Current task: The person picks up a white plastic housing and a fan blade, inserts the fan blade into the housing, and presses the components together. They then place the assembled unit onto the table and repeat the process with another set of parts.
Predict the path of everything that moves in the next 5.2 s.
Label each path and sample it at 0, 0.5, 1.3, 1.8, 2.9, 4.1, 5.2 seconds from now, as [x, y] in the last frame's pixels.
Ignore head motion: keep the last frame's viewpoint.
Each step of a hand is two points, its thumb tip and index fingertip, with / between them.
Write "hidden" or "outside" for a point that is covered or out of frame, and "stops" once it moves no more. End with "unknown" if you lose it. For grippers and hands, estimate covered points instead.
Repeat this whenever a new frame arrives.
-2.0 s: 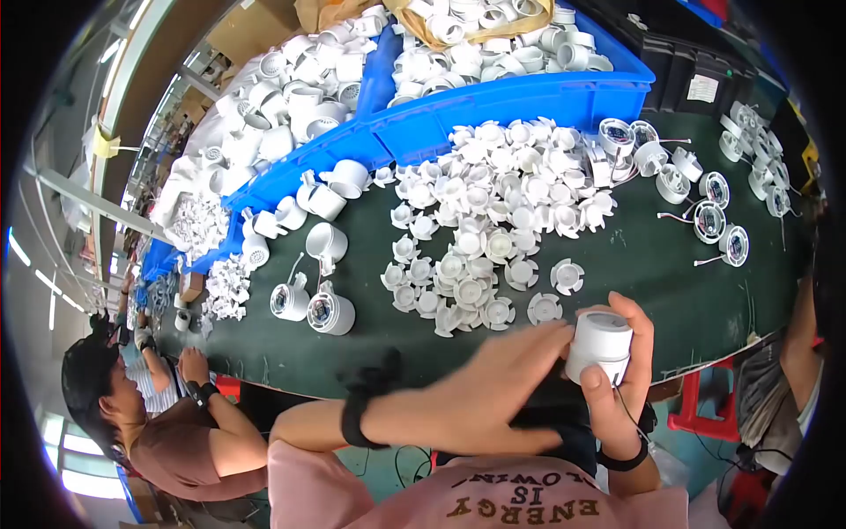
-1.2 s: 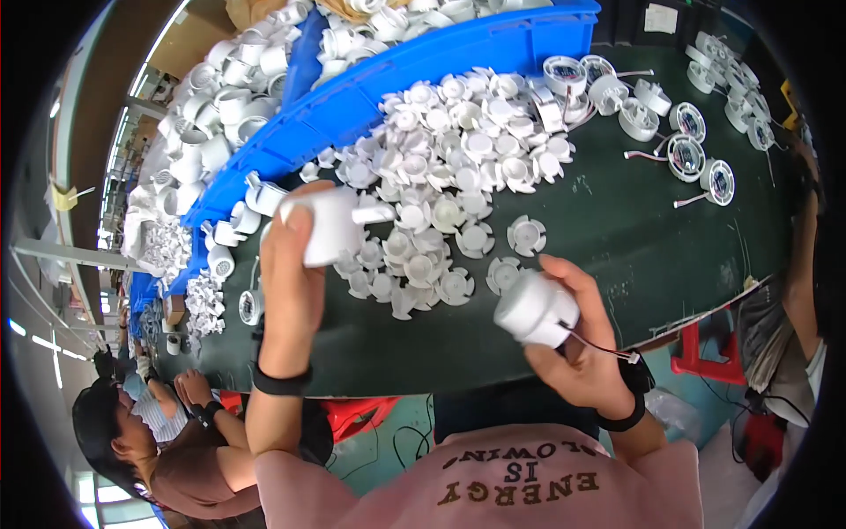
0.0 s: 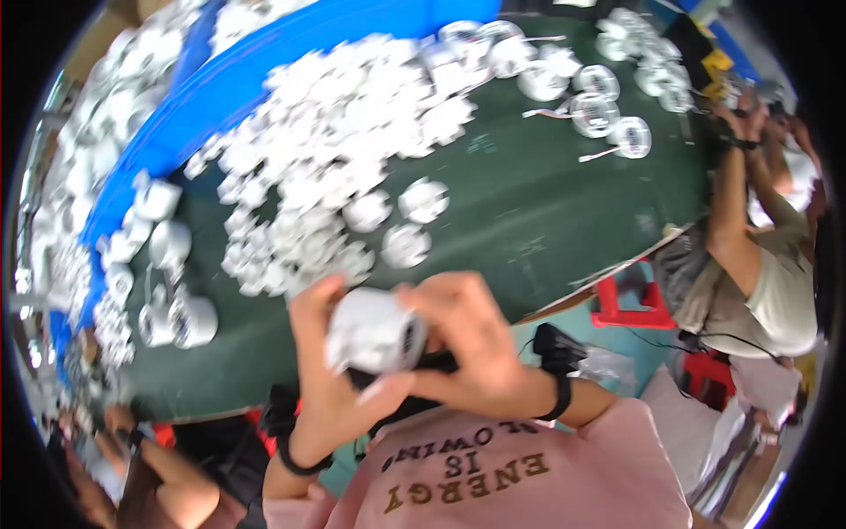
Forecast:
white cylindrical motor assembly with wire: [403, 336] [206, 333] [118, 384] stops
white fan housing with stem: [368, 331] [215, 330] [130, 378] stops
round white motor with wire: [631, 138] [633, 136] [518, 158] [513, 166] [323, 375] [348, 364] [361, 384]
white fan blade: [423, 201] [423, 201] [507, 183] [511, 180] [357, 376] [381, 352] hidden
white plastic ring: hidden hidden hidden hidden hidden [401, 347] [399, 380]
left hand: [405, 362]/[355, 292] [194, 329]/[204, 316] [350, 361]/[333, 332] [384, 365]/[373, 336] [323, 366]/[339, 328] [327, 330]/[372, 312] [358, 361]/[383, 328]
right hand: [399, 381]/[398, 293] [622, 153]/[628, 114] [533, 173]/[519, 133] [515, 186]/[497, 155] [330, 2]/outside [405, 383]/[371, 325] [405, 412]/[376, 349]

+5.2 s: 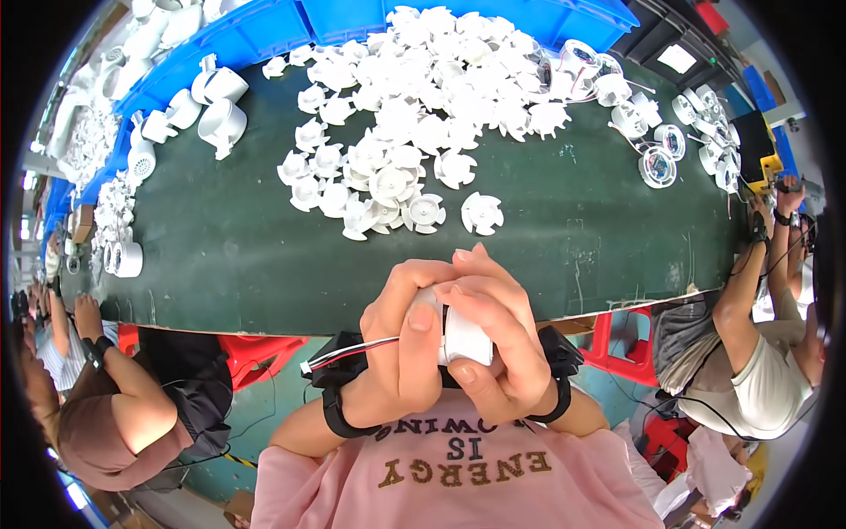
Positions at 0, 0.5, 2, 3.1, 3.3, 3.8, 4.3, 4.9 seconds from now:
round white motor with wire: [431, 328] [431, 320] [466, 304] [481, 282] [464, 287] [434, 279] [302, 242] [211, 216]
white fan housing with stem: [222, 124] [222, 124] [428, 283] [435, 277] [429, 285] [423, 249] [382, 268] [217, 212]
left hand: [423, 305]/[451, 282] [435, 297]/[460, 275] [431, 329]/[441, 239] [456, 291]/[444, 225] [450, 297]/[440, 233] [440, 303]/[416, 205] [390, 302]/[390, 218] [208, 195]/[208, 181]
right hand: [457, 372]/[459, 295] [448, 363]/[471, 258] [473, 331]/[501, 237] [473, 331]/[499, 233] [458, 336]/[477, 241] [441, 319]/[476, 239] [426, 317]/[412, 224] [407, 211]/[386, 180]

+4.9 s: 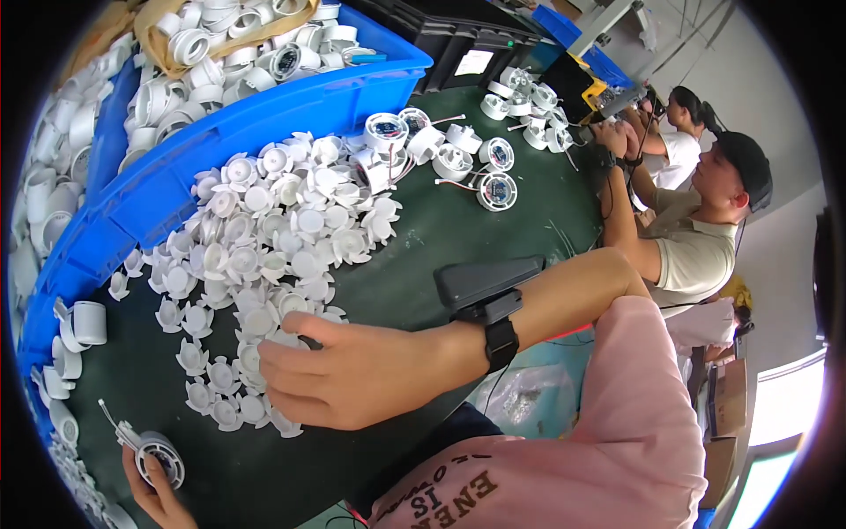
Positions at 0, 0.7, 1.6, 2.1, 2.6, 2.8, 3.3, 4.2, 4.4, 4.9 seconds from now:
round white motor with wire: [159, 464] [129, 444] [129, 444] [121, 436] stops
white fan housing with stem: [161, 460] [136, 441] [136, 439] [129, 434] stops
white motor assembly with blue battery: [284, 62] [284, 62] [266, 46] hidden outside [156, 511] [238, 456] [303, 433] [307, 432] [328, 453]
white fan housing with stem: hidden hidden hidden hidden hidden hidden hidden [220, 410] [271, 436] [303, 465]
left hand: [148, 455]/[134, 436] [143, 455]/[100, 440] [141, 455]/[105, 437] [159, 482]/[113, 465] outside/[126, 502] outside/[120, 518] [277, 490]/[187, 422] [218, 421]/[177, 395] [276, 455]/[254, 432] [280, 486]/[282, 442]
right hand: [315, 397]/[282, 386] [380, 60]/[365, 42] outside unknown

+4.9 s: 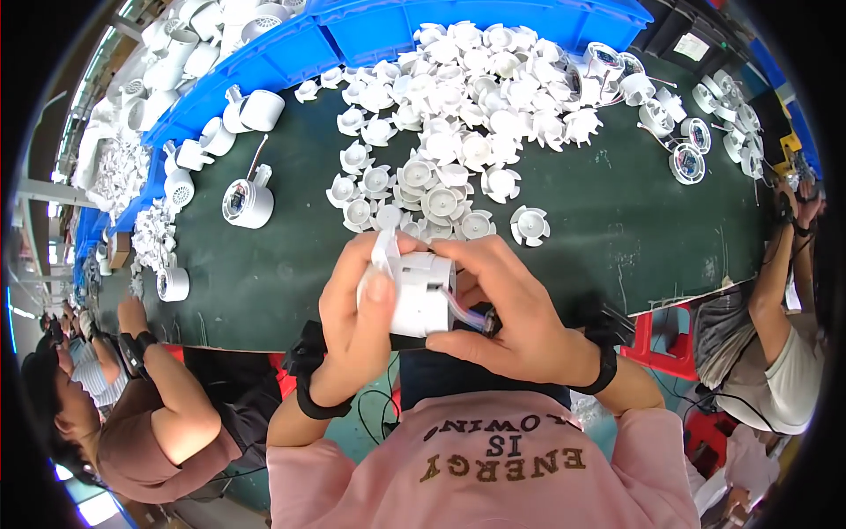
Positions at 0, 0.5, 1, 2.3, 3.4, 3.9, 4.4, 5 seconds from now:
white motor assembly with blue battery: [436, 294] [430, 312] [372, 284] [185, 275] stops
white fan housing with stem: [403, 294] [402, 311] [347, 278] [196, 275] stops
round white motor with wire: [686, 164] [686, 164] [686, 164] [627, 203] [643, 193] [657, 201] [660, 200] [579, 233]
white fan blade: [530, 226] [530, 226] [530, 226] [530, 226] [629, 204] [646, 213] [648, 211] [564, 255]
left hand: [382, 267]/[409, 242] [400, 324]/[407, 266] [408, 308]/[357, 238] [388, 303]/[377, 274] [477, 327]/[487, 299] [512, 341]/[510, 309] [511, 339]/[507, 309] [483, 353]/[468, 296]
right hand: [438, 343]/[436, 252] [430, 369]/[438, 264] [399, 346]/[393, 269] [625, 218]/[627, 173] [654, 209]/[651, 169] [663, 211]/[662, 176] [666, 211]/[663, 177] [593, 255]/[575, 213]

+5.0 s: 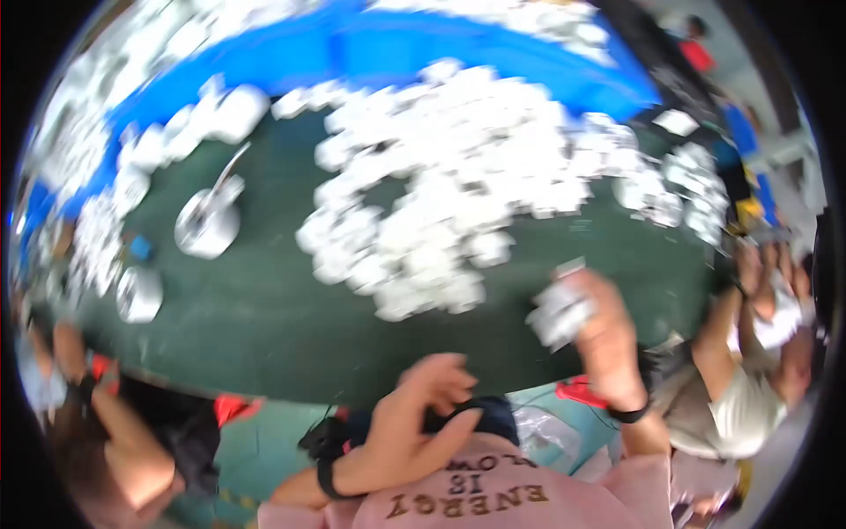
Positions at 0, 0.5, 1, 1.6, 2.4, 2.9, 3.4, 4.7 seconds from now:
round white motor with wire: [568, 304] [437, 435] [386, 394] [403, 363] [409, 375] [388, 378] hidden [578, 453]
white fan blade: [553, 324] hidden hidden hidden hidden hidden hidden [503, 375]
white plastic ring: hidden hidden hidden hidden hidden [564, 16] [494, 36] [572, 268]
left hand: [467, 415]/[456, 358] [431, 420]/[430, 375] [398, 383]/[391, 347] [403, 388]/[399, 354] [406, 384]/[402, 349] [394, 385]/[392, 350] [373, 372]/[369, 330] [518, 332]/[530, 275]
right hand: [581, 328]/[564, 282] [615, 150]/[606, 139] [564, 44]/[589, 26] [538, 52]/[565, 54] [556, 54]/[569, 53] [570, 21]/[574, 27] [518, 72]/[532, 49] [607, 222]/[565, 180]

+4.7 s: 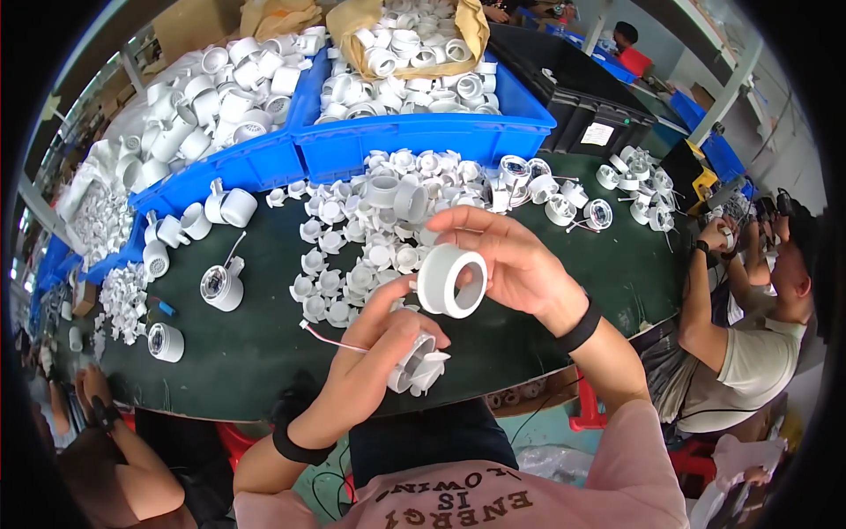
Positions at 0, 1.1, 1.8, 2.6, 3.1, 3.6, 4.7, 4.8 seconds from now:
round white motor with wire: [410, 360] [420, 335] [412, 360] [495, 332] [483, 357] [465, 357] [435, 424] [432, 426]
white fan blade: [427, 372] [437, 336] hidden hidden hidden hidden hidden hidden
white plastic ring: [452, 280] [457, 338] [453, 360] [495, 309] [485, 335] [468, 338] hidden hidden
white fan housing with stem: hidden hidden hidden hidden hidden [319, 280] [410, 424] [407, 426]
left hand: [411, 326]/[425, 294] [414, 298]/[436, 309] [415, 332]/[433, 325] [432, 293]/[418, 218] [259, 138]/[237, 124] [338, 263]/[332, 219] [416, 400]/[414, 372] [414, 402]/[411, 374]
right hand: [466, 241]/[432, 224] [453, 368]/[456, 302] [445, 394]/[453, 321] [483, 343]/[510, 278] [488, 355]/[498, 315] [468, 378]/[482, 320] [431, 444]/[437, 372] [430, 446]/[434, 374]

